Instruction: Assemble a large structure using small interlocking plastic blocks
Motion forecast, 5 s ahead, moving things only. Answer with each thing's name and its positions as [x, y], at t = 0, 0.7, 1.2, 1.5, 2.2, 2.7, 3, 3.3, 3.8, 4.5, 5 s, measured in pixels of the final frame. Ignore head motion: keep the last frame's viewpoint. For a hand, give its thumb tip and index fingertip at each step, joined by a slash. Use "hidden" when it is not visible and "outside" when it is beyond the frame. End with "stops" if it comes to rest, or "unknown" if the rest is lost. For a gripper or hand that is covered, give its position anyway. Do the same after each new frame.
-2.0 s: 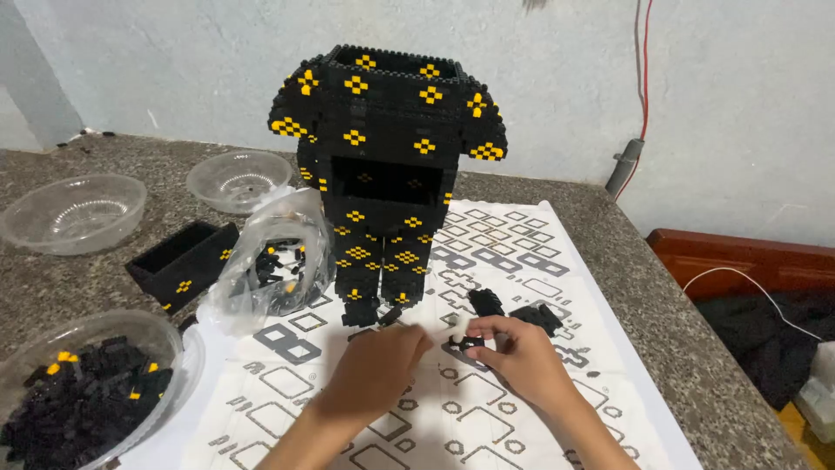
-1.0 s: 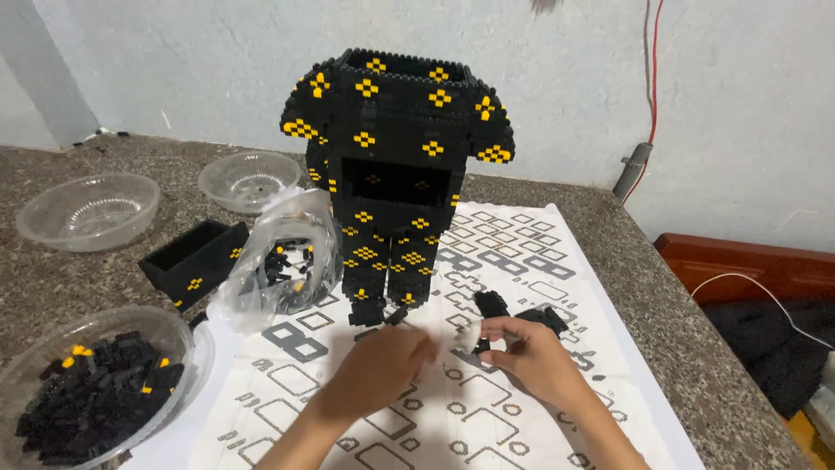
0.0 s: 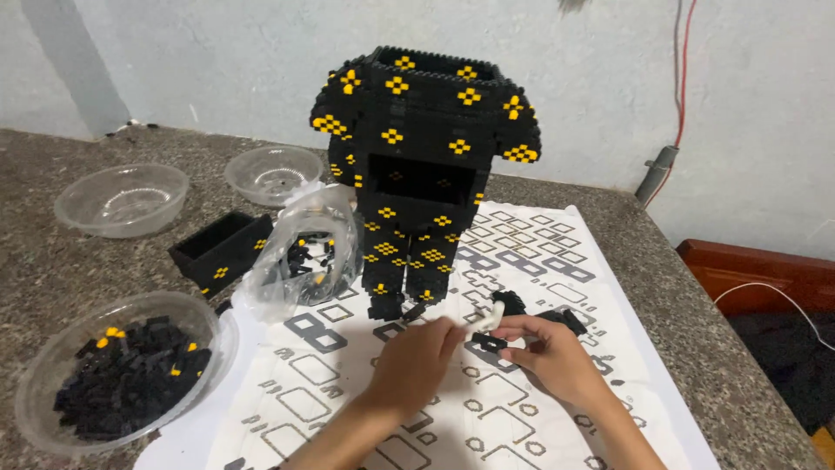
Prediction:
small white plastic hammer: [483, 322] [466, 316] hidden hidden hidden hidden hidden hidden [412, 357] stops
rectangular black block assembly with a hole: [489, 342] [479, 342] [481, 331] [480, 330] [471, 342] [465, 350] [464, 354] [462, 363] [460, 370] [451, 374] [449, 373]
left hand: [460, 328]/[449, 350] [468, 343]/[472, 337] [474, 343]/[474, 340] [475, 343]/[476, 332] [468, 332]/[471, 334] [456, 338]/[471, 333] [454, 341]/[465, 331] [454, 342]/[463, 329] [396, 373]/[403, 361] [172, 360]/[191, 351] [313, 342]/[325, 330]
right hand: [500, 353]/[493, 327] [496, 349]/[490, 306] [491, 348]/[490, 313] [490, 350]/[489, 316] [482, 356]/[481, 332] [474, 365]/[469, 335] [476, 368]/[463, 326] [469, 382]/[456, 342] [463, 387]/[450, 351] [461, 385]/[448, 351] [459, 378]/[449, 357]

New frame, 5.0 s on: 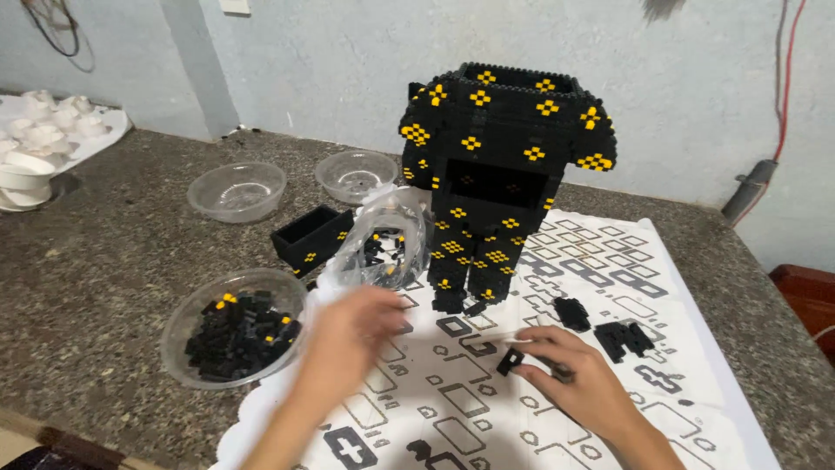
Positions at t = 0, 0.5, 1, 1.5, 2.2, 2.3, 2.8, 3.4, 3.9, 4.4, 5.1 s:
tiny black block cluster: hidden [543, 326] [559, 320] [551, 317] [549, 323] stops
left hand: [391, 315]/[402, 306] [537, 328]/[540, 328] [540, 323]/[554, 318] [540, 317]/[546, 309] [544, 320]/[551, 310] [545, 321]/[551, 311] stops
right hand: [518, 369]/[509, 349] [550, 340]/[550, 321] [564, 322]/[560, 307] [564, 327]/[557, 310] [556, 330]/[552, 313] [556, 329]/[552, 313] [556, 332]/[553, 312] stops

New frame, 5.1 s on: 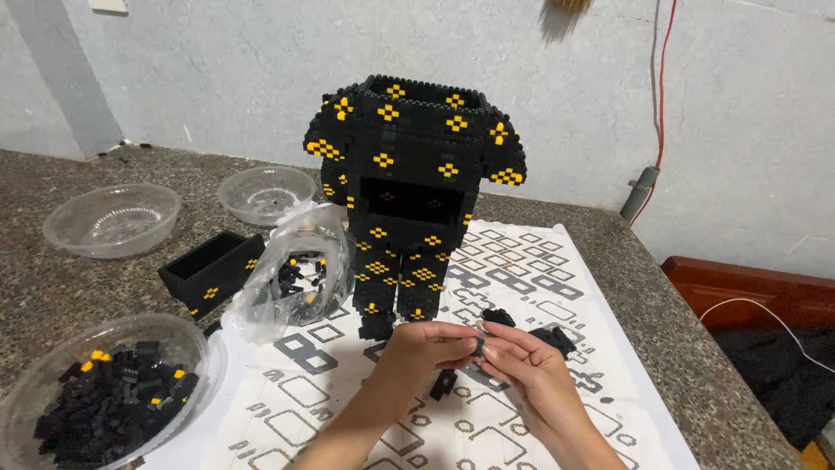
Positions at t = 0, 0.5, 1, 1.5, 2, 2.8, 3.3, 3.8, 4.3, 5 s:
small white plastic hammer: hidden hidden hidden hidden [459, 340] [476, 335] [475, 341] [470, 350] stops
tiny black block cluster: [479, 346] [479, 346] [483, 351] [484, 350] [473, 368] [480, 372] [478, 372] stops
left hand: [474, 344]/[478, 335] [473, 347]/[476, 340] [475, 353]/[480, 341] [478, 351]/[483, 341] [450, 340]/[453, 336] [452, 340]/[455, 352] [452, 343]/[454, 358] [446, 348]/[443, 366] [450, 350]/[437, 376] [446, 354]/[422, 378]
right hand: [486, 352]/[483, 325] [483, 357]/[482, 325] [488, 359]/[487, 326] [489, 359]/[488, 326] [489, 381]/[477, 355] [481, 381]/[481, 355] [494, 376]/[487, 340] [495, 378]/[481, 339] stops

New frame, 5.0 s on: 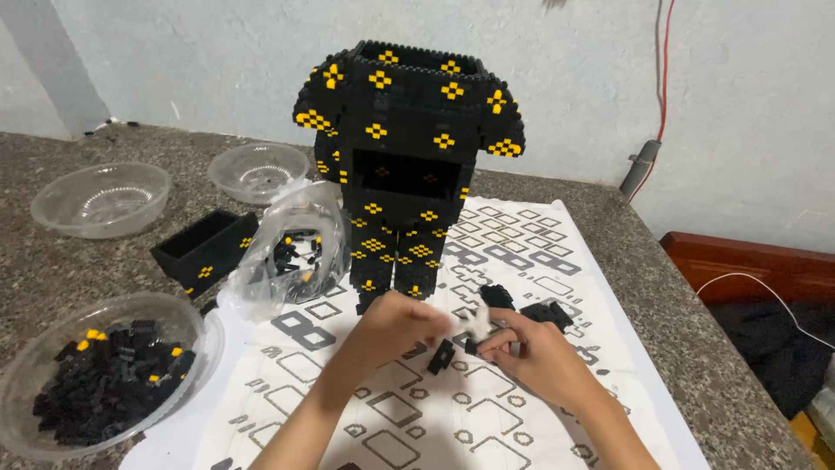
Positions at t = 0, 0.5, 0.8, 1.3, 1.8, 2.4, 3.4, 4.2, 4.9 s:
small white plastic hammer: [467, 325] [462, 327] [459, 323] [470, 311] [470, 334] [435, 342] stops
left hand: [444, 330]/[421, 354] [443, 325]/[445, 335] [443, 324]/[442, 332] [447, 311]/[447, 331] [453, 329]/[444, 348] [421, 337]/[421, 334] [314, 279]/[317, 266] [279, 260]/[285, 249] [299, 270]/[306, 268]
right hand: [492, 353]/[474, 316] [478, 354]/[473, 316] [463, 349]/[476, 319] [473, 348]/[472, 324] [481, 350]/[477, 314] [479, 346]/[474, 319] [479, 337]/[472, 322] stops

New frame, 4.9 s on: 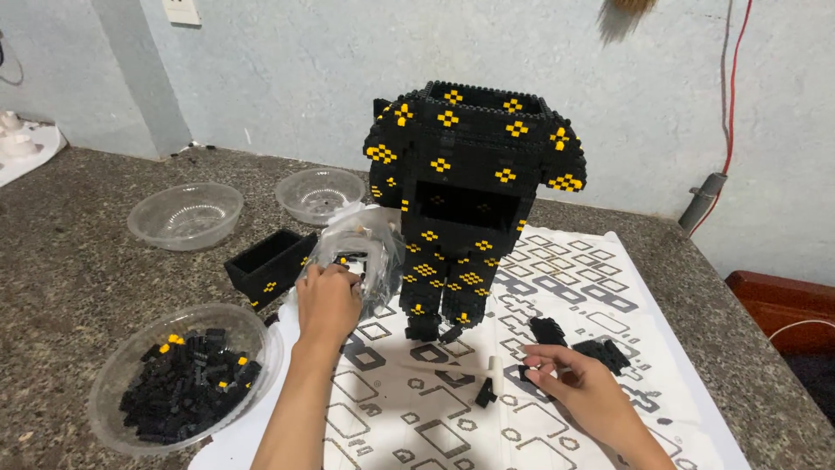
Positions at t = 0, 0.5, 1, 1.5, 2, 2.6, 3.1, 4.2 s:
tiny black block cluster: [524, 372] [525, 370] [527, 371] [525, 362] [534, 358] [529, 351] [530, 356] [528, 362]
left hand: [353, 289]/[358, 286] [352, 268]/[355, 262] [475, 324]/[486, 323] [528, 354]/[536, 368] [531, 362]/[534, 351] [526, 356]/[531, 339] [527, 357]/[528, 343] [525, 359]/[530, 349]
right hand: [530, 371]/[520, 352] [529, 372]/[520, 351] [537, 351]/[527, 337] [535, 369]/[527, 346] [532, 367]/[528, 353] [542, 361]/[537, 343] [541, 363]/[530, 344] [540, 368]/[530, 349]

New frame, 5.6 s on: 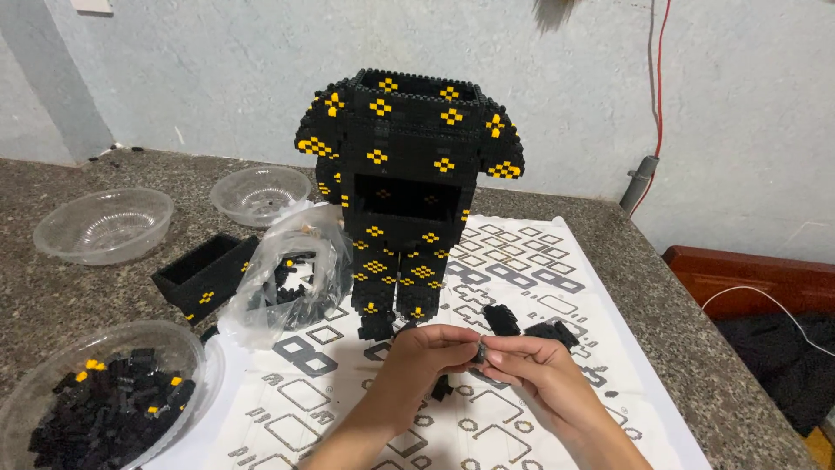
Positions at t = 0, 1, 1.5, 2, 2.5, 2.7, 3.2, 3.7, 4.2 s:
small white plastic hammer: hidden hidden hidden [436, 363] [459, 339] [468, 349] [471, 344] [472, 325] [472, 317]
left hand: [476, 349]/[481, 340] [476, 351]/[482, 346] [474, 349]/[480, 340] [419, 353]/[431, 345] [440, 338]/[451, 337] [450, 350]/[464, 358] [448, 344]/[465, 343] [451, 337]/[465, 327] [453, 331]/[469, 317]
right hand: [491, 358]/[483, 339] [479, 371]/[477, 342] [475, 364]/[477, 337] [466, 373]/[467, 350] [476, 368]/[473, 338] [475, 366]/[475, 336] [472, 370]/[472, 333] [475, 371]/[474, 351] [475, 375]/[474, 339]

